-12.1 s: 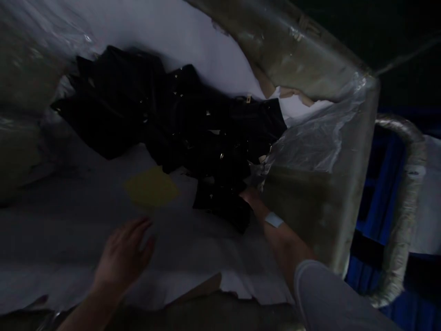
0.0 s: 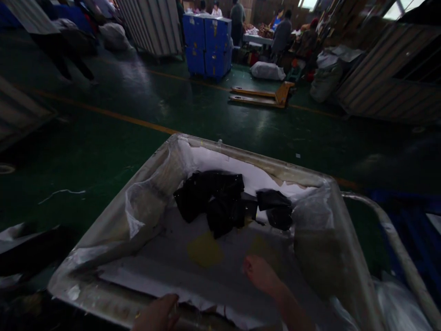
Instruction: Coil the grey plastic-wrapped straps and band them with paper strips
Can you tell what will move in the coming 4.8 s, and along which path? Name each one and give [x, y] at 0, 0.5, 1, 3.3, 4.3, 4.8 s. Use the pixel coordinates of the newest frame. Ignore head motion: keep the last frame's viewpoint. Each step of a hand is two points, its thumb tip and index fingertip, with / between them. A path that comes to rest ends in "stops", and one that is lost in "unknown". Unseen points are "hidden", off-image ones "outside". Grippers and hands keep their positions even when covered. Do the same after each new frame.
bunch of black studded leather bags: [210, 186] [210, 186] hidden [176, 258] [182, 263] [172, 257]
black leather bag with gold clasp: [189, 202] [189, 202] [189, 202] [187, 206] [181, 222] [175, 223]
left hand: [171, 319]/[178, 299] [158, 240]/[164, 237] [158, 239]/[166, 235] [167, 240]/[173, 241] [164, 248]/[167, 250] [165, 248]/[167, 251]
right hand: [245, 271]/[245, 269] [210, 204]/[214, 201] unknown

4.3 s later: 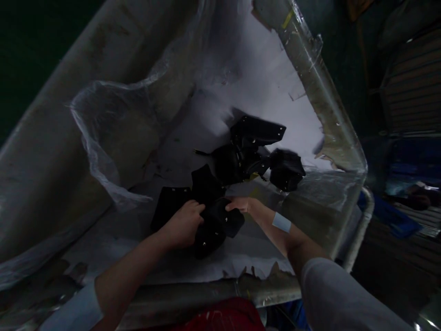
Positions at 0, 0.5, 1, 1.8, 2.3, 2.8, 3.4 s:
bunch of black studded leather bags: [193, 219] [184, 209] [177, 204] [178, 200] [179, 202] [175, 200] [182, 203]
black leather bag with gold clasp: [205, 183] [185, 173] [183, 171] [192, 170] [193, 172] [186, 169] [201, 179]
left hand: [194, 231]/[198, 232] [193, 227]/[195, 229] [185, 221]/[190, 223] [178, 213]/[187, 216] [183, 213]/[188, 216] [184, 211]/[190, 211] [181, 212]/[188, 217]
right hand: [220, 211]/[219, 210] [191, 197]/[191, 187] [187, 174]/[186, 174] [200, 184]/[200, 187] [200, 186]/[196, 178] [187, 177]/[186, 168] [208, 196]/[202, 194]

